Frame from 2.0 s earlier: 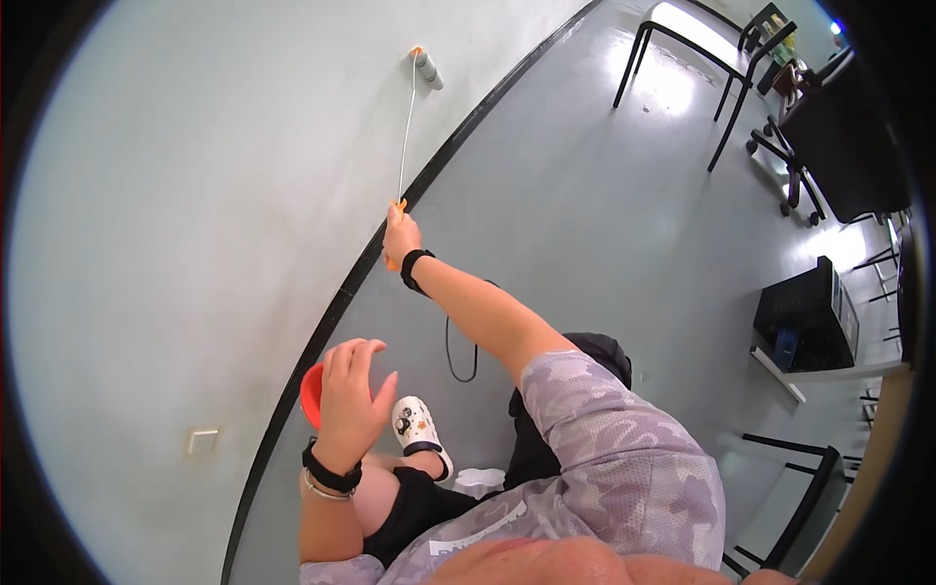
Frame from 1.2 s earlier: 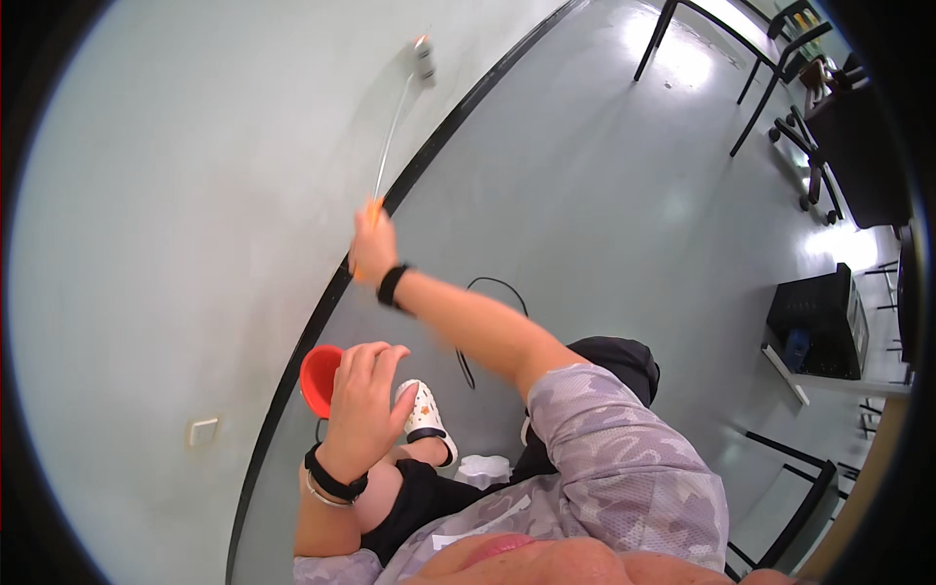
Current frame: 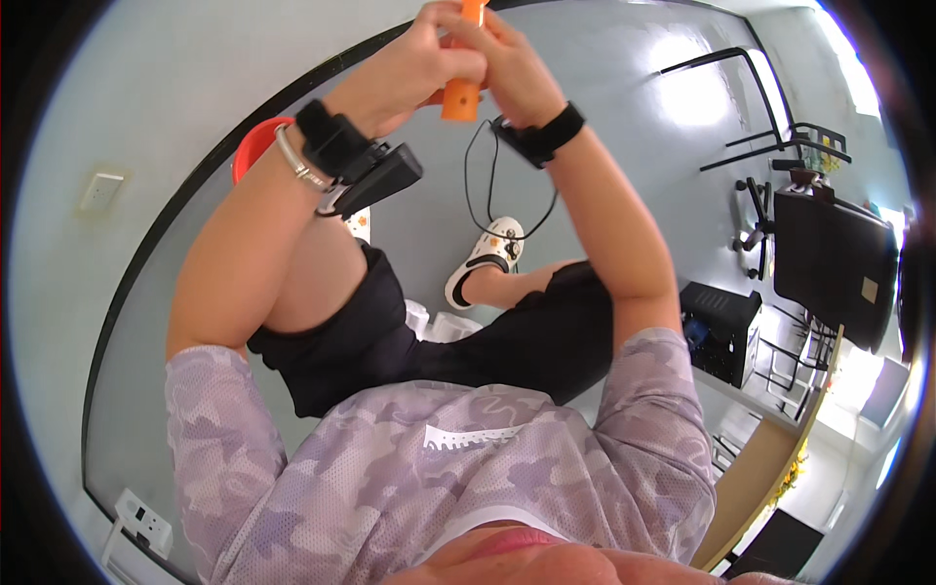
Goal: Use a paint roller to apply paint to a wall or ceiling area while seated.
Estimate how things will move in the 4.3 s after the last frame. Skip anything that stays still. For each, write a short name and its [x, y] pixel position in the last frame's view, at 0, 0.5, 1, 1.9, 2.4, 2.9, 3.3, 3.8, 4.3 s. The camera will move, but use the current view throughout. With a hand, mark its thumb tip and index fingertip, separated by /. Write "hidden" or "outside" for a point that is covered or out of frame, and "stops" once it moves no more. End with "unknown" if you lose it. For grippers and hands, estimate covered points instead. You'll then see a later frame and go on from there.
paint roller with orange handle: [469, 22] [360, 121] [285, 102] [418, 28] [381, 77] [521, 121] [489, 106] [499, 75] outside
small white plastic stool: [439, 326] [439, 326] [439, 326] [423, 300] [474, 306] [477, 297] [477, 305] [495, 294] [496, 285]
left hand: [488, 61]/[489, 22] [415, 46]/[429, 65] [303, 125]/[345, 71] [408, 41]/[414, 44] [391, 94]/[370, 94] [532, 185]/[521, 151] [490, 161]/[487, 131] [513, 167]/[497, 114] [474, 31]/[444, 42]
right hand: [454, 20]/[442, 26] [651, 233]/[655, 229] [457, 345]/[446, 339] [463, 346]/[449, 343] [503, 303]/[493, 303] [526, 266]/[519, 265] [560, 263]/[554, 261] [569, 237]/[563, 234] [732, 60]/[723, 54]

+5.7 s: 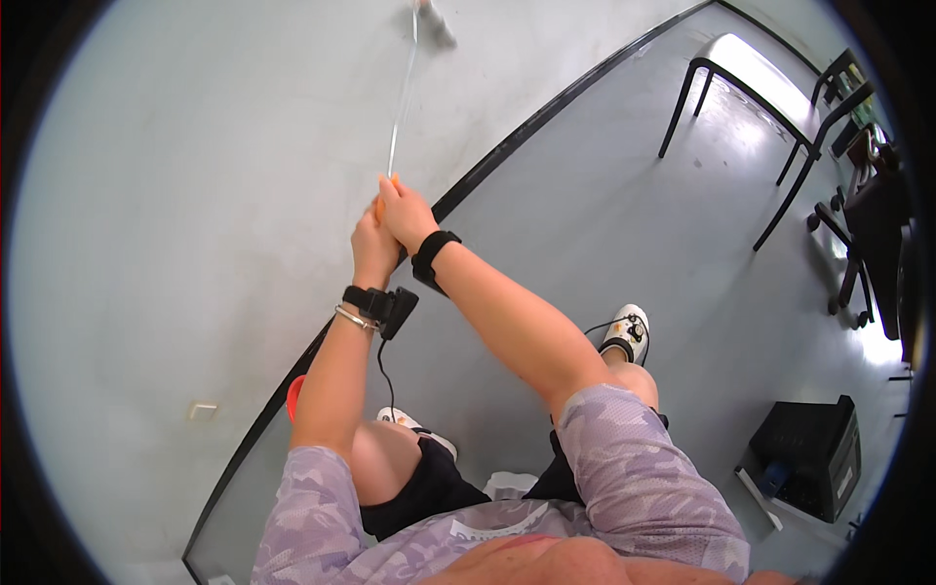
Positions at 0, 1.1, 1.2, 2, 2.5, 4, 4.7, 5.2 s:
paint roller with orange handle: [392, 158] [438, 147] [437, 143] [425, 131] [427, 193] [458, 303] [475, 164] [489, 149]
left hand: [399, 200]/[391, 194] [421, 169]/[432, 175] [419, 167]/[432, 172] [409, 164]/[430, 181] [394, 220]/[402, 241] [456, 345]/[447, 342] [472, 190]/[472, 196] [488, 158]/[483, 166]
right hand: [384, 176]/[379, 199] [428, 149]/[413, 171] [428, 149]/[413, 171] [425, 141]/[406, 166] [403, 207]/[394, 232] [507, 494]/[502, 474] [519, 482]/[514, 471] [523, 467]/[519, 458]

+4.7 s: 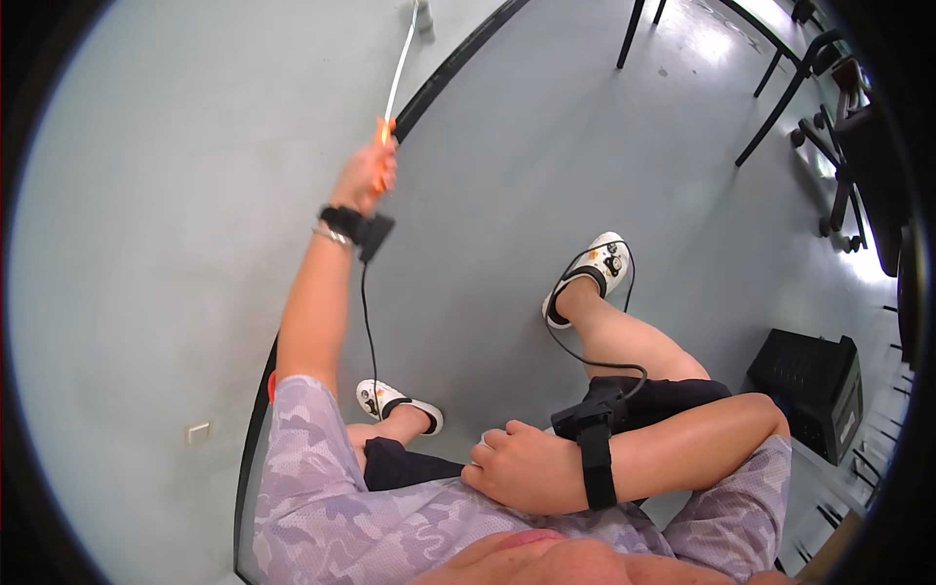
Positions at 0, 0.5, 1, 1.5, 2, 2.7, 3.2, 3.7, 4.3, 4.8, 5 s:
paint roller with orange handle: [389, 110] [405, 87] [348, 154] [342, 148] [352, 107] [356, 152] [319, 183] [305, 196] [309, 206] [275, 196] [298, 217]
left hand: [391, 140]/[392, 147] [406, 97]/[403, 107] [338, 178]/[342, 188] [334, 170]/[337, 186] [361, 125]/[358, 141] [348, 168]/[347, 186] [312, 204]/[312, 221] [302, 220]/[305, 236] [305, 224]/[306, 243] [270, 225]/[275, 240] [284, 239]/[288, 257]
right hand: [497, 483]/[491, 471] [498, 470]/[494, 459] [493, 482]/[490, 472] [482, 471]/[480, 461] [478, 458]/[475, 449] [467, 461]/[466, 452] [451, 456]/[450, 448] [443, 447]/[439, 435] [436, 444]/[437, 432] stops

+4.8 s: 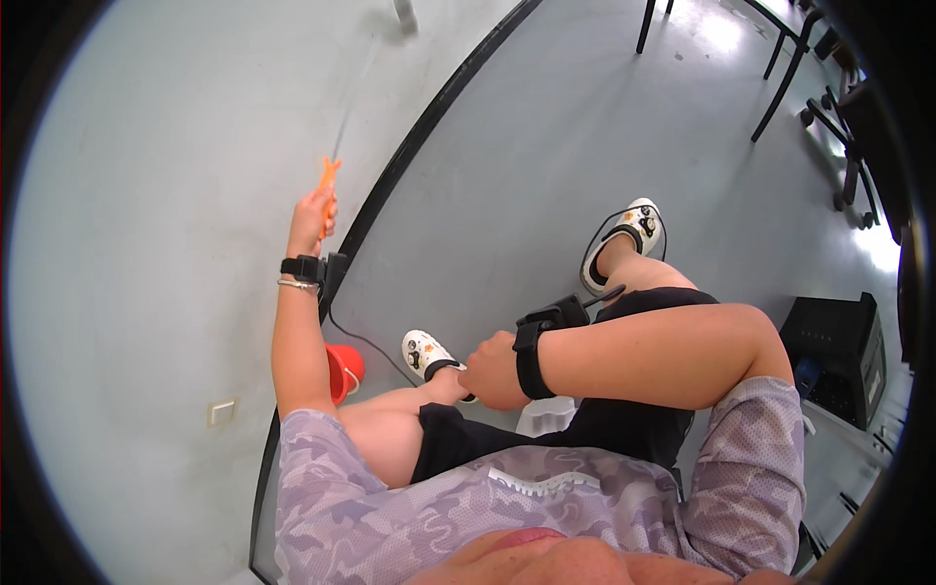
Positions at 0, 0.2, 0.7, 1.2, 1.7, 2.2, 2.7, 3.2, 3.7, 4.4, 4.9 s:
paint roller with orange handle: [335, 154] [355, 175] [333, 200] [358, 228] [447, 200] [496, 99] [515, 94] [470, 77] [465, 87] [471, 81] [459, 55]
left hand: [328, 180]/[332, 196] [341, 195]/[343, 213] [319, 223]/[326, 239] [369, 258]/[369, 262] [428, 371]/[417, 331] [430, 409]/[429, 383] [411, 396]/[410, 363] [397, 401]/[389, 373] [384, 381]/[377, 352] [407, 384]/[404, 356] [370, 397]/[364, 374]
right hand: [496, 391]/[493, 380] [496, 386]/[493, 375] [490, 388]/[486, 373] [373, 264]/[384, 291] [436, 189]/[436, 192] [495, 134]/[508, 128] [538, 127]/[543, 117] [494, 109]/[507, 98] [474, 111]/[487, 102] [483, 107]/[498, 96] [503, 97]/[503, 88]

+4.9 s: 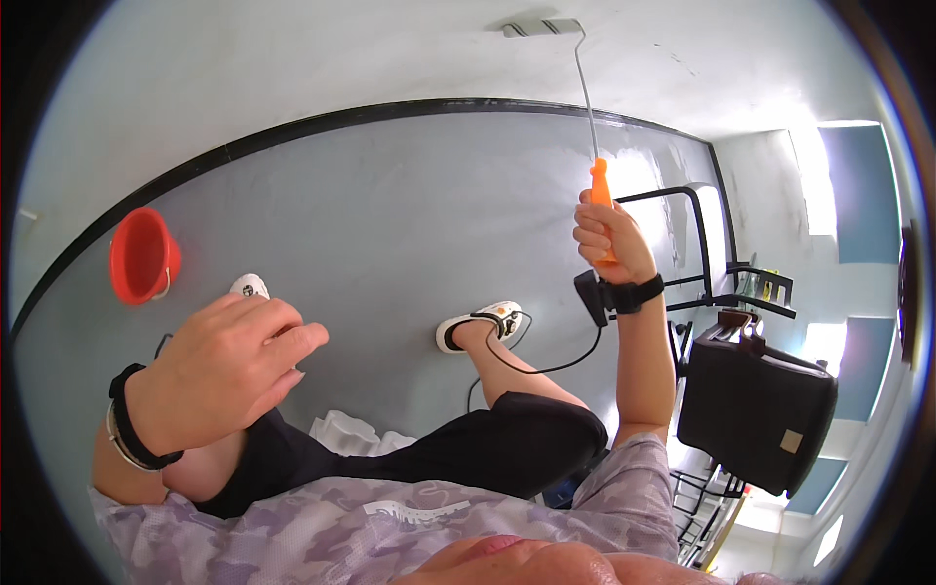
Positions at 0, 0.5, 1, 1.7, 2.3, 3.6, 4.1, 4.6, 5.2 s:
paint roller with orange handle: [597, 154] [579, 158] [597, 169] [581, 142] [581, 158] [525, 101] [569, 130] [557, 160] [543, 106]
left hand: [292, 367]/[315, 339] [291, 380]/[311, 358] [266, 383]/[281, 361] [270, 388]/[288, 364] [323, 391]/[354, 364] [305, 390]/[333, 367] [282, 401]/[308, 373] [289, 391]/[314, 365] [315, 386]/[337, 361]
right hand: [585, 204]/[591, 199] [571, 213]/[577, 208] [603, 225]/[600, 217] [589, 191]/[587, 182] [577, 200]/[584, 200] [510, 115]/[522, 120] [581, 177]/[575, 169] [560, 214]/[560, 204] [539, 143]/[554, 148]

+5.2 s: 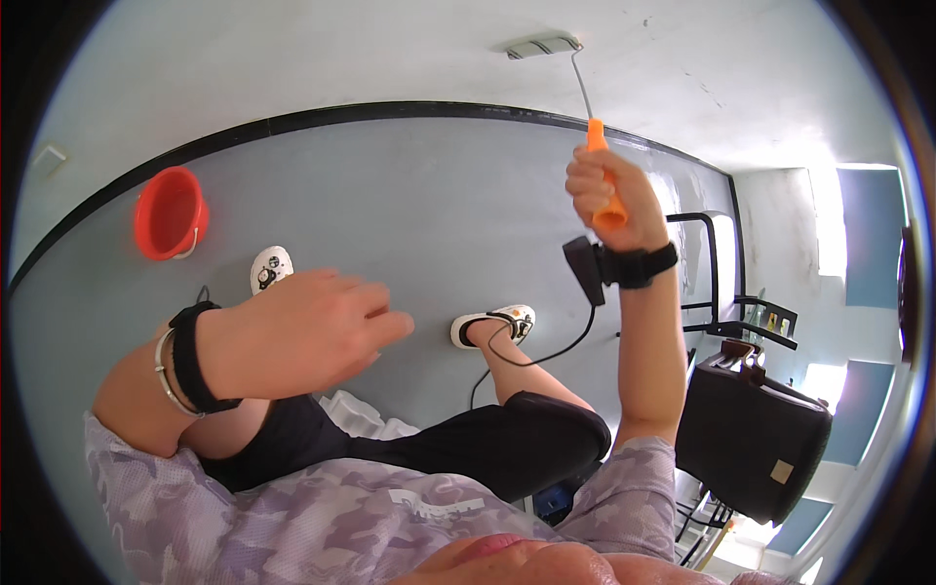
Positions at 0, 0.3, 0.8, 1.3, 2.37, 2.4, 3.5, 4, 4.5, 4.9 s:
paint roller with orange handle: [594, 121] [569, 131] [551, 160] [534, 154] [538, 271] [526, 262] [269, 159] [354, 166] [311, 166] [330, 176]
left hand: [356, 349]/[384, 325] [372, 342]/[406, 318] [335, 356]/[367, 333] [323, 343]/[355, 329] [383, 315]/[385, 297] [393, 308]/[395, 300] [248, 188]/[240, 203] [384, 203]/[381, 206] [299, 209]/[296, 219] [348, 221]/[352, 231]
right hand: [587, 153]/[599, 160] [547, 151]/[560, 159] [543, 190]/[549, 189] [528, 168]/[537, 175] [532, 297]/[507, 298] [511, 287]/[487, 289] [230, 150]/[222, 164] [348, 157]/[344, 165] [280, 178]/[277, 190] [313, 185]/[313, 202]

